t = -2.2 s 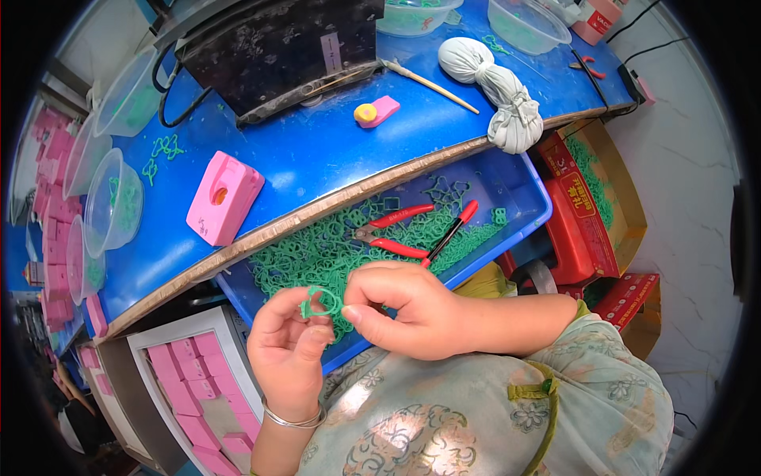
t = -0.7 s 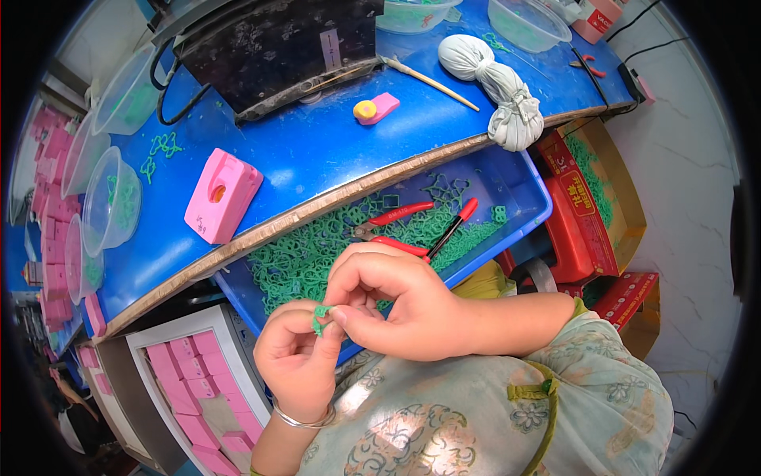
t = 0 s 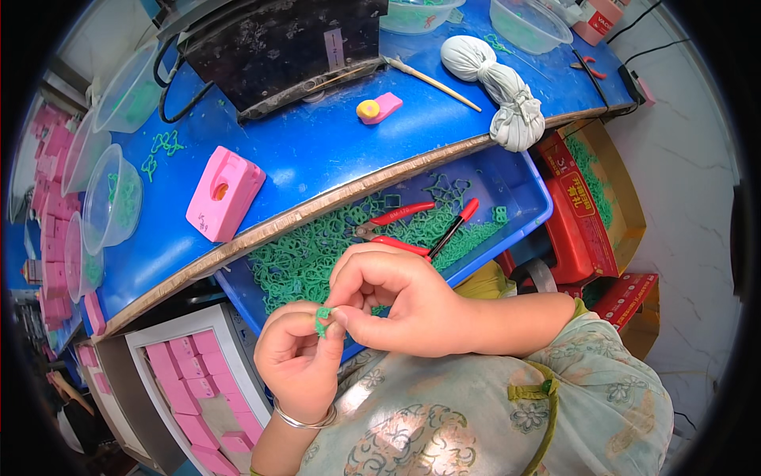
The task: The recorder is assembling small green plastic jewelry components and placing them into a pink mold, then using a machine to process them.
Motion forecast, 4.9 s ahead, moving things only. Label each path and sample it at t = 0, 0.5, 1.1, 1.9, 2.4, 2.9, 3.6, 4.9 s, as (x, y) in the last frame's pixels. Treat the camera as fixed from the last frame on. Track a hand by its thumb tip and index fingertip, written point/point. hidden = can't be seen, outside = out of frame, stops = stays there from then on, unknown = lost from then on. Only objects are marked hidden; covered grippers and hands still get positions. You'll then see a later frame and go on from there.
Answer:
green plastic ring: (323, 320) (321, 321) (319, 323) (307, 314) (324, 309) (309, 304) (313, 313) (325, 333)
left hand: (339, 325)/(326, 321) (338, 323)/(323, 320) (335, 325)/(320, 320) (319, 321)/(310, 316) (313, 318)/(307, 298) (304, 319)/(289, 310) (318, 323)/(301, 308) (341, 328)/(326, 319)
right hand: (345, 320)/(333, 310) (345, 321)/(329, 310) (343, 321)/(328, 309) (343, 318)/(344, 314) (345, 317)/(355, 307) (347, 317)/(358, 308) (350, 317)/(355, 308) (346, 335)/(334, 322)

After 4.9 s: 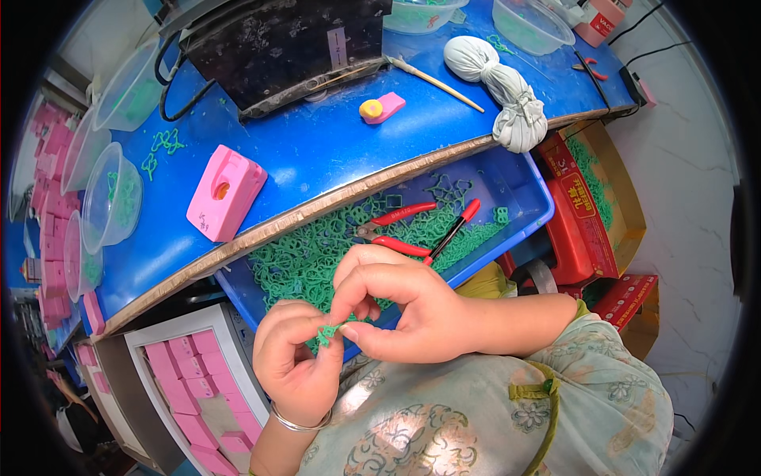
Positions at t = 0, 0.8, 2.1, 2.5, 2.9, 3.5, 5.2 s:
green plastic ring: (327, 334) (331, 336) (332, 277) (383, 203) (563, 89) hidden hidden
pink rubber mold with markings: (226, 192) (226, 192) (226, 192) (226, 192) (239, 194) (207, 289) (361, 382)
pink mold insert with yellow tip: (382, 107) (382, 107) (382, 107) (382, 107) (382, 107) (382, 107) (351, 343)
left hand: (343, 329)/(328, 320) (344, 328)/(330, 319) outside outside (259, 236)/(199, 180) (163, 304)/(195, 250) (370, 359)/(352, 332)
right hand: (349, 336)/(336, 323) (353, 330)/(343, 322) (362, 297)/(363, 293) (410, 231)/(418, 225) (568, 115)/(574, 110) (530, 7)/(539, 2) (317, 330)/(349, 308)

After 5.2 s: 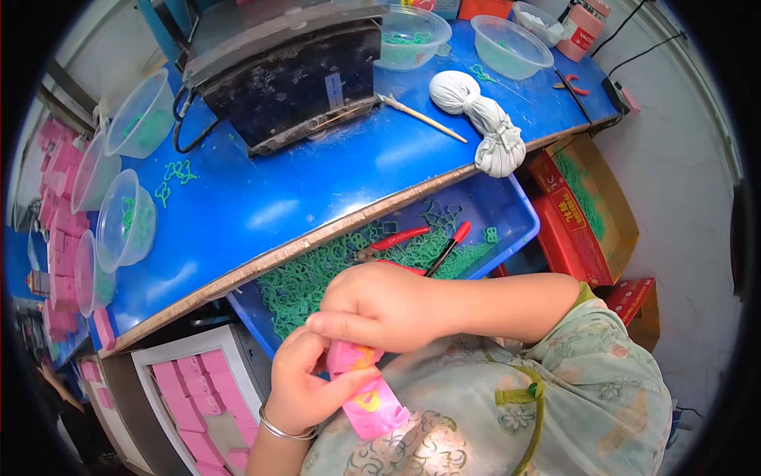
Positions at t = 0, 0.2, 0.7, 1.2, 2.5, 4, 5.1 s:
pink rubber mold with markings: (364, 388) (353, 349) (346, 340) (348, 349) (334, 325) (277, 241) (322, 265)
pink mold insert with yellow tip: (354, 357) (346, 329) (347, 346) hidden hidden hidden hidden
clear plastic plate: (279, 24) (279, 24) (279, 24) (279, 24) (279, 24) (331, 313) (351, 317)
left hand: (372, 369)/(355, 344) (354, 342)/(335, 321) (337, 342)/(322, 320) (339, 344)/(323, 317) (360, 338)/(314, 321) (316, 291)/(252, 192) (294, 334)/(223, 284)
right hand: (324, 341)/(351, 323) (329, 320)/(348, 305) (350, 336)/(334, 310) (355, 344)/(339, 309) (354, 339)/(343, 291) (403, 338)/(341, 304) (434, 357)/(370, 320)

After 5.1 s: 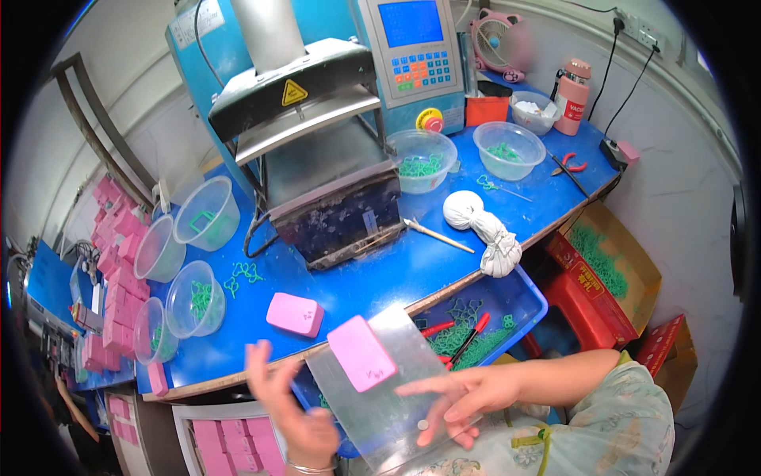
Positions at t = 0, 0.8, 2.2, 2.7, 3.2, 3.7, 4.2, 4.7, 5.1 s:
pink rubber mold with markings: (361, 352) (308, 138) hidden hidden hidden hidden hidden hidden hidden
clear plastic plate: (383, 390) (325, 175) (314, 192) hidden hidden hidden hidden hidden hidden
pink rubber mold block: (294, 314) (298, 311) (217, 365) outside hidden hidden hidden hidden hidden
pink rubber mold with oval hole: hidden hidden hidden hidden outside (327, 420) (366, 408) (358, 419) (351, 404)
pink mold insert with yellow tip: hidden hidden hidden hidden hidden hidden hidden (370, 405) (387, 287)
left hand: (339, 398)/(288, 362) (317, 325)/(279, 293) (234, 368)/(174, 353) outside outside (351, 436)/(309, 404) (389, 427)/(374, 390) (338, 415)/(340, 406) (309, 405)/(337, 384)
right hand: (446, 418)/(398, 394) (370, 170)/(353, 184) (353, 157)/(379, 193) (368, 141)/(395, 186) (371, 134)/(391, 182) (357, 443)/(355, 413) (373, 408)/(388, 405) (382, 381)/(382, 410) (390, 275)/(394, 273)

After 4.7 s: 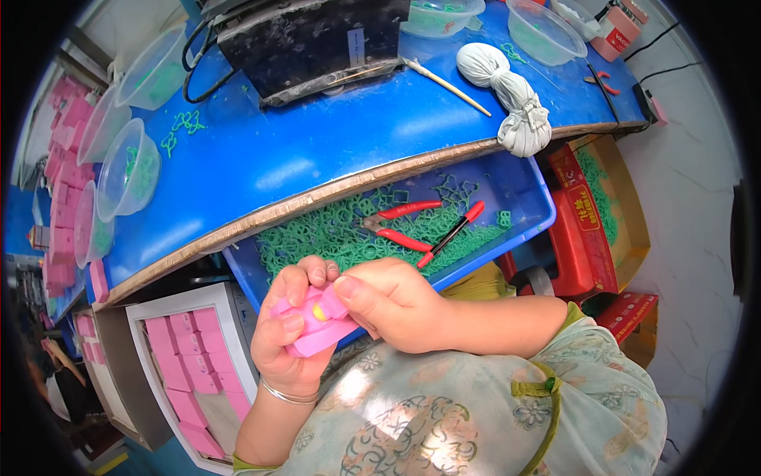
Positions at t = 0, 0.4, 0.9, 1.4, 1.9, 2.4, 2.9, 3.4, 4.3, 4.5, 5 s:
pink rubber mold with oval hole: (312, 326) (304, 301) (324, 305) (343, 306) (348, 293) (292, 291) (299, 322) (308, 320) (301, 319) (308, 321) (315, 312)
pink mold insert with yellow tip: (329, 306) (373, 133) (381, 128) stops
green plastic ring: hidden hidden hidden hidden hidden (268, 286) (308, 322) (326, 330) (306, 314) (305, 308) hidden
left hand: (283, 318)/(288, 303) (246, 301)/(287, 269) (346, 298)/(303, 290) (379, 322)/(327, 283) (389, 333)/(315, 259) (222, 301)/(284, 254) (237, 284)/(299, 263) (242, 284)/(305, 265) (233, 276)/(290, 261) (242, 274)/(297, 267) (255, 281)/(306, 258)
right hand: (349, 272)/(345, 314) (380, 114)/(385, 116) (337, 292)/(343, 275) (344, 274)/(352, 275) (345, 268)/(335, 295) (345, 291)/(341, 293) (337, 353)/(291, 264) (332, 349)/(304, 328) (329, 293)/(321, 295) (329, 279)/(329, 293) (326, 305)/(330, 294)

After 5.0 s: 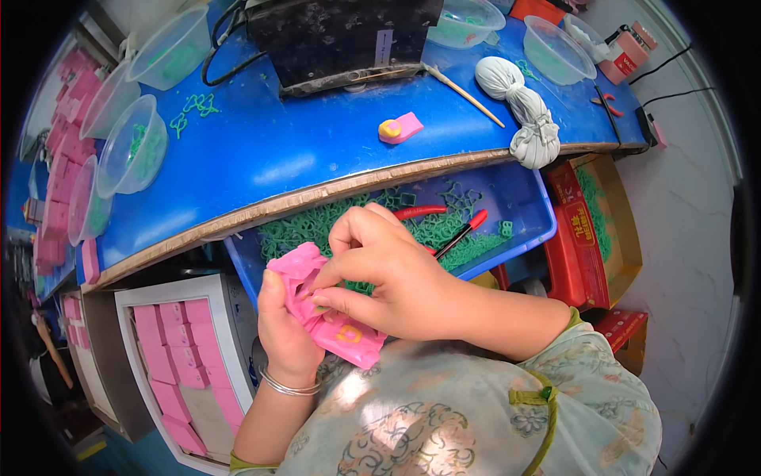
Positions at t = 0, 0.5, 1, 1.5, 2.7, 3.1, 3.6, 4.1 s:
pink rubber mold with oval hole: (321, 309) (310, 286) (331, 331) (331, 324) (236, 149) (242, 137) stops
green plastic ring: hidden hidden hidden (319, 312) (361, 240) (350, 264) (335, 285) (331, 287)
left hand: (258, 274)/(311, 254) (333, 282)/(310, 246) (260, 281)/(301, 239) (265, 278)/(302, 238) (252, 158)/(199, 126) (346, 282)/(324, 268) (336, 302)/(333, 290) (339, 295)/(344, 293)
right hand: (332, 302)/(336, 291) (329, 337)/(325, 321) (337, 323)/(333, 310) (337, 310)/(337, 301) (387, 236)/(370, 241) (377, 265)/(357, 221) (362, 309)/(360, 282) (365, 311)/(371, 310)

